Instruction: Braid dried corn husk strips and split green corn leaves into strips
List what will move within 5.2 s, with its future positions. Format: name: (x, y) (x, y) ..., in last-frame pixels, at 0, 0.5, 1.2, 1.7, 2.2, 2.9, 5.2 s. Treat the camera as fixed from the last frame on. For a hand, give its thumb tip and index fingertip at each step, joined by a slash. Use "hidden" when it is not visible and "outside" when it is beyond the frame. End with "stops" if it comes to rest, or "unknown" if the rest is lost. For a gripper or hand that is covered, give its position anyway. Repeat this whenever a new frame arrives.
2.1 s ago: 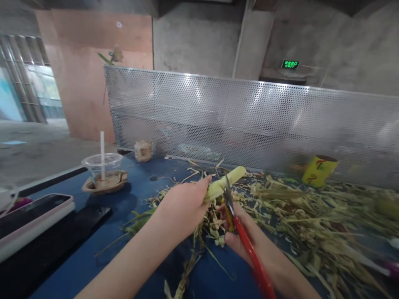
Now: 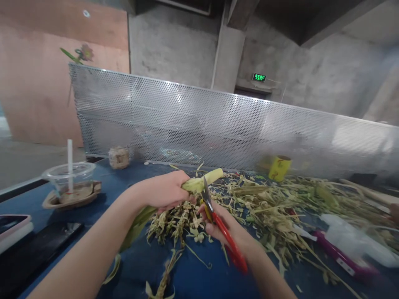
scissors with red and yellow handles: (217, 220) (216, 221) (214, 221) (222, 218) (235, 226) (239, 222) hidden
green corn husk bundle: (190, 186) (189, 186) (193, 187) (193, 184) (212, 187) (214, 198) (194, 175)
left hand: (193, 199)/(183, 203) (194, 198)/(190, 204) (193, 200)/(195, 198) (195, 194)/(190, 199) (206, 195)/(205, 196) (208, 202)/(207, 205) (186, 183)/(183, 186)
right hand: (203, 225)/(199, 212) (203, 229)/(204, 220) (211, 226)/(204, 220) (220, 222)/(217, 222) (214, 217)/(223, 226) (231, 217)/(232, 225) unknown

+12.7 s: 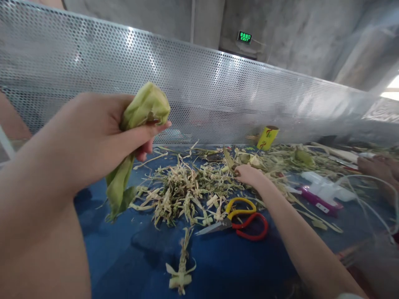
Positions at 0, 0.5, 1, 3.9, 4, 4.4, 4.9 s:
green corn husk bundle: (136, 137) (135, 141) (134, 145) (141, 150) (147, 154) (168, 188) (188, 183)
right hand: (237, 179)/(235, 174) (244, 167)/(242, 168) (227, 171)/(224, 170) unknown

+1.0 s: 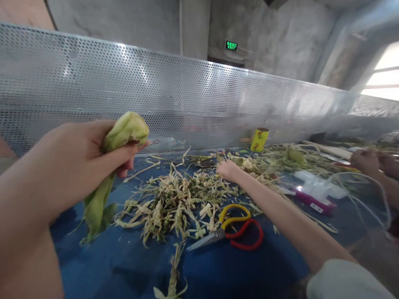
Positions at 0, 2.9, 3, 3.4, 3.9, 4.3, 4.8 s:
green corn husk bundle: (112, 162) (118, 167) (123, 171) (144, 207) (176, 196) (197, 177) (205, 167)
braided dried husk piece: (173, 278) (173, 278) (173, 278) (173, 278) (173, 278) (173, 278) (184, 264)
left hand: (139, 146)/(138, 138) (148, 154)/(142, 160) (156, 156)/(155, 158) (154, 156)/(158, 124) (158, 185)/(143, 166) (192, 255)/(166, 190) (185, 285)/(191, 205)

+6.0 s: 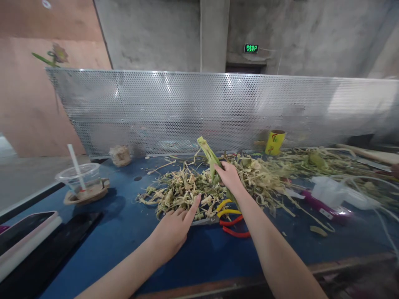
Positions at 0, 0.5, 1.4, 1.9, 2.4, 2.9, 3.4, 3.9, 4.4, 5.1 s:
green corn husk bundle: (212, 160) (210, 163) (204, 169) (211, 164) (198, 172) (191, 175) (180, 198) (193, 200) (195, 196) (201, 199)
left hand: (182, 227)/(199, 197) (209, 214)/(207, 180) (183, 174)/(168, 161) (180, 174)/(170, 159) (176, 170)/(154, 150) (170, 165)/(156, 151) (175, 167)/(164, 155) (184, 173)/(172, 157) (181, 172)/(176, 162) (179, 171)/(175, 163)
right hand: (214, 165)/(213, 169) (212, 168)/(212, 170) (201, 177)/(201, 173) (210, 170)/(212, 171) (201, 173)/(200, 177) (198, 178)/(197, 182) (183, 173)/(184, 168) (188, 174)/(185, 171) (185, 178)/(185, 176) (186, 181)/(190, 171)

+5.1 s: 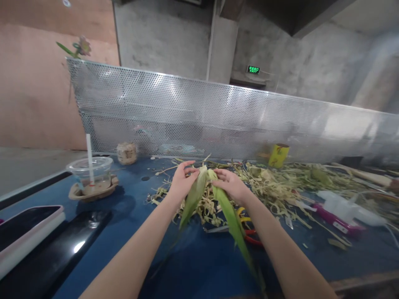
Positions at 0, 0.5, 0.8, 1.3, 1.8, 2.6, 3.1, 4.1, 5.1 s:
green corn husk bundle: (223, 202) (241, 199) (248, 198) (243, 199) (228, 201) (225, 204) (222, 199) (212, 173) (209, 180)
single green corn leaf: (194, 196) (192, 193) (187, 192) (187, 191) hidden hidden hidden hidden hidden
left hand: (202, 172)/(196, 163) (199, 172)/(193, 165) (193, 170)/(187, 163) (190, 167)/(184, 162) (213, 180)/(205, 168) (221, 191)/(211, 174) (213, 182)/(207, 162) (209, 172)/(189, 152) (206, 174)/(196, 150)
right hand: (210, 182)/(210, 173) (228, 177)/(222, 173) (237, 172)/(230, 170) (231, 173)/(227, 171) (220, 173)/(217, 169) (222, 172)/(221, 177) (262, 161)/(266, 157) (211, 181)/(212, 175) (210, 181)/(212, 177)

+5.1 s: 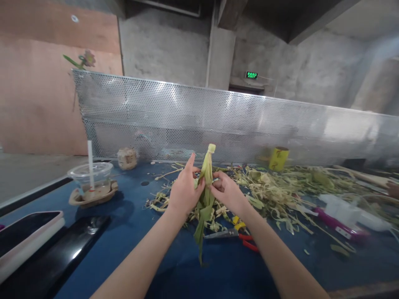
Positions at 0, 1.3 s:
green corn husk bundle: (206, 184) (221, 195)
left hand: (204, 179)/(194, 154) (206, 181)/(193, 162)
right hand: (208, 185)/(210, 181) (216, 180)/(212, 183)

